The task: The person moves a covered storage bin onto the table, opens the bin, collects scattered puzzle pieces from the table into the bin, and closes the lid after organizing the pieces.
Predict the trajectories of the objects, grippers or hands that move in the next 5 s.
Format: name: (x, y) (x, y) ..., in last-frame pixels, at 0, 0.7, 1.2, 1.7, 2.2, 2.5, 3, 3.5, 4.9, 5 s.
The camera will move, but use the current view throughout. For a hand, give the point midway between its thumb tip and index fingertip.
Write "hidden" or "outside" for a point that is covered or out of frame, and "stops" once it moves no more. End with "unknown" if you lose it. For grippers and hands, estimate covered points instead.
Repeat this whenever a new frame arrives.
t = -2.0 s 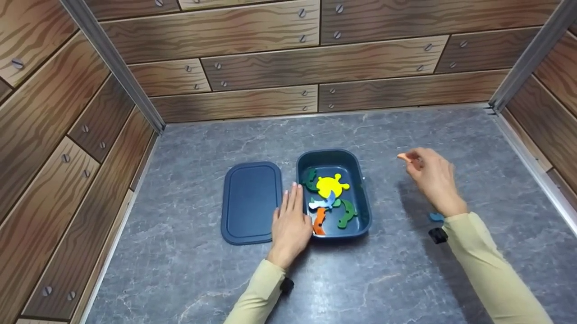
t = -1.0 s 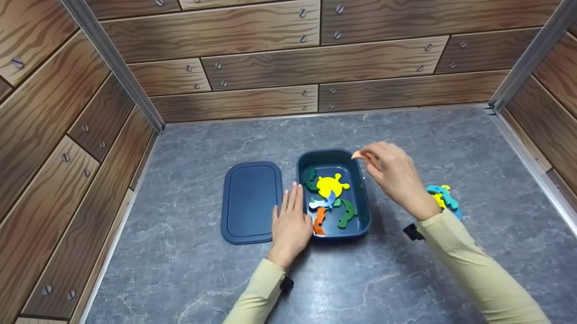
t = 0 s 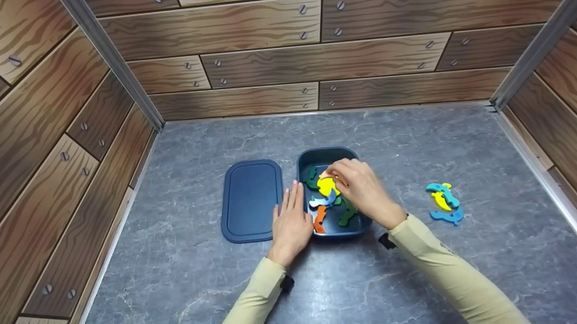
peach animal-shaped puzzle piece: (326, 175) (342, 210) stops
blue animal-shaped puzzle piece: (448, 216) (448, 216) (448, 216) (448, 216) (448, 216) (448, 216) (448, 216) (447, 216) (433, 203) (430, 201)
right hand: (336, 181) (352, 181) (383, 181) (409, 187) (429, 198) (437, 204) (442, 215) (439, 219) (432, 206) (429, 204)

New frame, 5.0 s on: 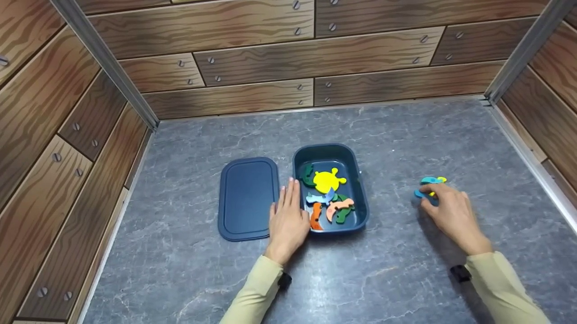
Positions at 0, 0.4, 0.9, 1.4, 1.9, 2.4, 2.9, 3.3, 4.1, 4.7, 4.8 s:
blue animal-shaped puzzle piece: (424, 195) (415, 189) (403, 182) (390, 177) (378, 172) (362, 172) (343, 174) (330, 177) (327, 181) stops
right hand: (425, 198) (415, 191) (403, 185) (390, 181) (378, 176) (362, 176) (345, 178) (334, 181) (332, 179) (362, 178) (369, 177)

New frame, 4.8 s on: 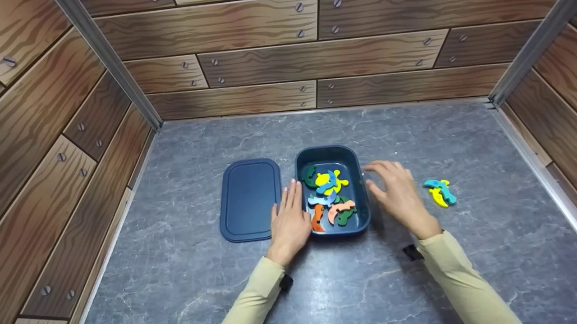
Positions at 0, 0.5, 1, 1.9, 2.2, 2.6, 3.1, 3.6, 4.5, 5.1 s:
turquoise animal-shaped puzzle piece: (442, 188) (442, 188) (442, 188) (435, 185) (431, 185) (431, 186) (428, 187) (419, 182) (404, 171) (388, 163)
right hand: (371, 179) (399, 180) (422, 181) (435, 189) (432, 190) (432, 189) (430, 189) (421, 185) (405, 176) (388, 168)

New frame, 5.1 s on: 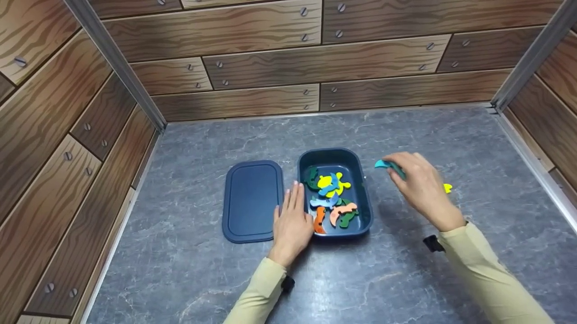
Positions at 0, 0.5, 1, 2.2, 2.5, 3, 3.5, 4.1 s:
turquoise animal-shaped puzzle piece: (390, 166) (363, 168) (340, 178) (340, 203) stops
right hand: (390, 171) (364, 173) (345, 182) (373, 181) (390, 180) (421, 183) (437, 189) (443, 194)

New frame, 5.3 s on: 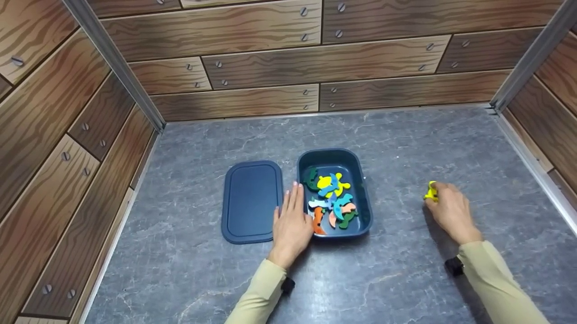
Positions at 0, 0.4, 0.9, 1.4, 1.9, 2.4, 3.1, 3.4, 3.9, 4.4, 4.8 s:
yellow curved animal puzzle piece: (432, 192) (421, 185) (402, 175) (380, 169) (363, 166) (343, 170) (308, 189) stops
left hand: (312, 201) (311, 202) (312, 201) (312, 201) (312, 201) (312, 201) (312, 202) (312, 202) (311, 197) (281, 195) (256, 199)
right hand: (433, 196) (422, 188) (405, 179) (384, 174) (368, 172) (349, 176) (337, 181) (338, 186) (321, 197) (299, 203) (283, 206)

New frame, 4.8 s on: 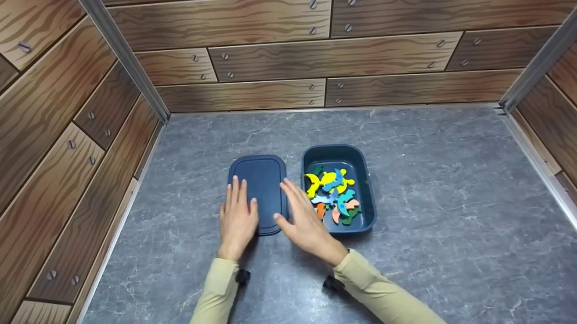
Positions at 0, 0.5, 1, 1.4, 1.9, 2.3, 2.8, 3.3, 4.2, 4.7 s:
dark blue plastic bin lid: (258, 194) (258, 194) (258, 194) (257, 195) (255, 196) (252, 199) (249, 192) (256, 188) (287, 187) (305, 185)
left hand: (259, 193) (245, 196) (241, 202) (241, 202) (234, 204) (232, 212) (227, 207) (232, 203) (260, 201) (278, 199)
right hand: (287, 201) (278, 206) (287, 210) (285, 211) (287, 207) (287, 210) (286, 205) (293, 203) (325, 204) (346, 204)

